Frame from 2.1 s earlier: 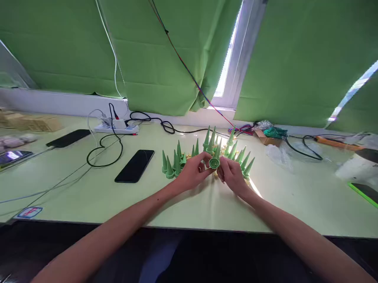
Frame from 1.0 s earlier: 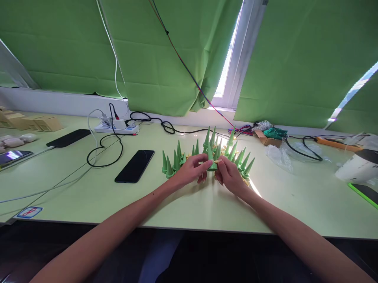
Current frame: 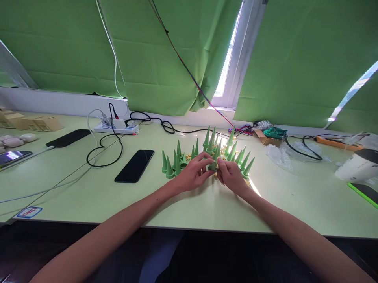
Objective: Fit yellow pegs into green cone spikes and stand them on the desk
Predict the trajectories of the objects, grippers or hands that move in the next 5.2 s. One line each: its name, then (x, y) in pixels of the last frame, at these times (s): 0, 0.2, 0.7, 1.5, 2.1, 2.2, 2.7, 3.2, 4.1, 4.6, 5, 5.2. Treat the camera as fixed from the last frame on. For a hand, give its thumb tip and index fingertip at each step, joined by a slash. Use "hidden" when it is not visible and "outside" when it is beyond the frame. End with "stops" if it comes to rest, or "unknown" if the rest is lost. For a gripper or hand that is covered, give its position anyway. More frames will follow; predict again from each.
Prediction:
left hand: (214, 171)/(217, 169) (214, 172)/(218, 169) (213, 169)/(216, 163) (215, 163)/(210, 171) (219, 169)/(209, 164) (218, 170)/(211, 166) (216, 168)/(209, 164) (212, 155)/(213, 172) (217, 170)/(216, 169) (216, 173)/(214, 173) (216, 168)/(214, 166) (215, 163)/(211, 162)
right hand: (217, 157)/(223, 180) (216, 158)/(222, 179) (219, 157)/(220, 173) (219, 157)/(222, 171) (219, 157)/(224, 175) (219, 157)/(225, 177) (220, 156)/(222, 173) (218, 160)/(221, 174) (215, 162)/(219, 176) (213, 160)/(221, 181) (216, 157)/(220, 179) (218, 156)/(219, 176)

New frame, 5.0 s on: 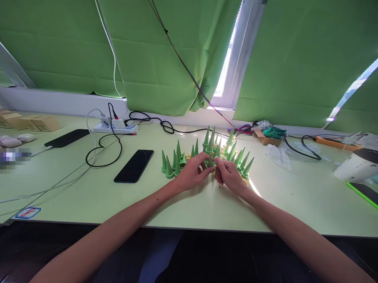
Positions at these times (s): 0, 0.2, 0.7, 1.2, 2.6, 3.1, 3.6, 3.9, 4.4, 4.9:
left hand: (215, 168)/(213, 166) (215, 163)/(211, 162) (207, 152)/(203, 163) (213, 161)/(212, 162) (215, 164)/(209, 167) (213, 167)/(212, 167) (217, 166)/(209, 167) (217, 164)/(209, 168) (211, 156)/(206, 172) (211, 157)/(208, 174)
right hand: (216, 157)/(220, 179) (217, 156)/(219, 176) (217, 156)/(218, 171) (216, 157)/(217, 173) (213, 162)/(219, 174) (212, 161)/(222, 174) (214, 162)/(219, 177) (214, 163)/(219, 176) (206, 171)/(218, 177) (205, 173)/(216, 179)

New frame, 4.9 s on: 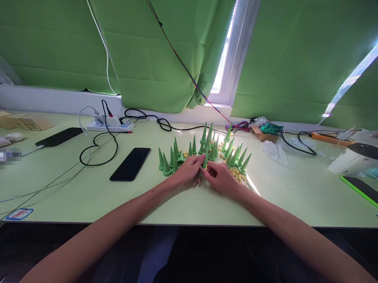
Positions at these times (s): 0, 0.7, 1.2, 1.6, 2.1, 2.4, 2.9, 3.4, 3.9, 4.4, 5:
left hand: (207, 153)/(205, 171) (209, 155)/(203, 170) (210, 155)/(203, 170) (211, 157)/(206, 171) (212, 158)/(205, 166) (210, 155)/(200, 163) (209, 158)/(201, 164) (208, 159)/(206, 163) (207, 158)/(206, 162) (205, 158)/(201, 164) (203, 160)/(202, 163)
right hand: (202, 170)/(213, 176) (202, 171)/(214, 176) (202, 170)/(216, 176) (202, 171)/(216, 177) (202, 171)/(216, 177) (204, 167)/(216, 173) (216, 158)/(215, 161) (213, 162)/(211, 162) (215, 164)/(209, 162) (214, 167)/(212, 165) (213, 165)/(211, 166)

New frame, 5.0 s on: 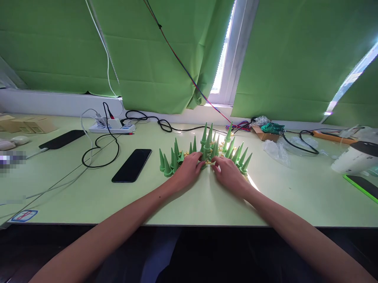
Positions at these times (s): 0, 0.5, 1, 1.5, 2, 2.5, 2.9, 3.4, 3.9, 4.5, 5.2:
small yellow peg: (212, 164) (211, 156) (210, 155) (210, 156) (208, 157) (211, 155) stops
left hand: (204, 161)/(203, 163) (203, 161)/(205, 159) (205, 155)/(204, 155) (208, 159)/(208, 164) (205, 156)/(205, 163) (204, 154)/(202, 156) (204, 159)/(201, 147) (205, 163)/(204, 161) (210, 168)/(207, 168) (209, 158)/(206, 159) (210, 157)/(205, 158)
right hand: (214, 165)/(212, 166) (214, 159)/(212, 157) (213, 157)/(210, 155) (213, 156)/(210, 157) (210, 158)/(208, 157) (213, 156)/(211, 156) stops

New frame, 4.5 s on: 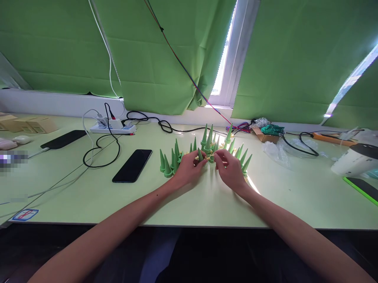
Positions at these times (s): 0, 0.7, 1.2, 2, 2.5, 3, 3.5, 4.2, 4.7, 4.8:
right hand: (215, 155)/(214, 157) (215, 155)/(213, 157) (213, 157)/(211, 158) (212, 156)/(212, 160) (212, 156)/(214, 164) (213, 156)/(222, 168) (214, 154)/(219, 167) (213, 157)/(220, 167) (213, 155)/(217, 165) (213, 156)/(217, 165)

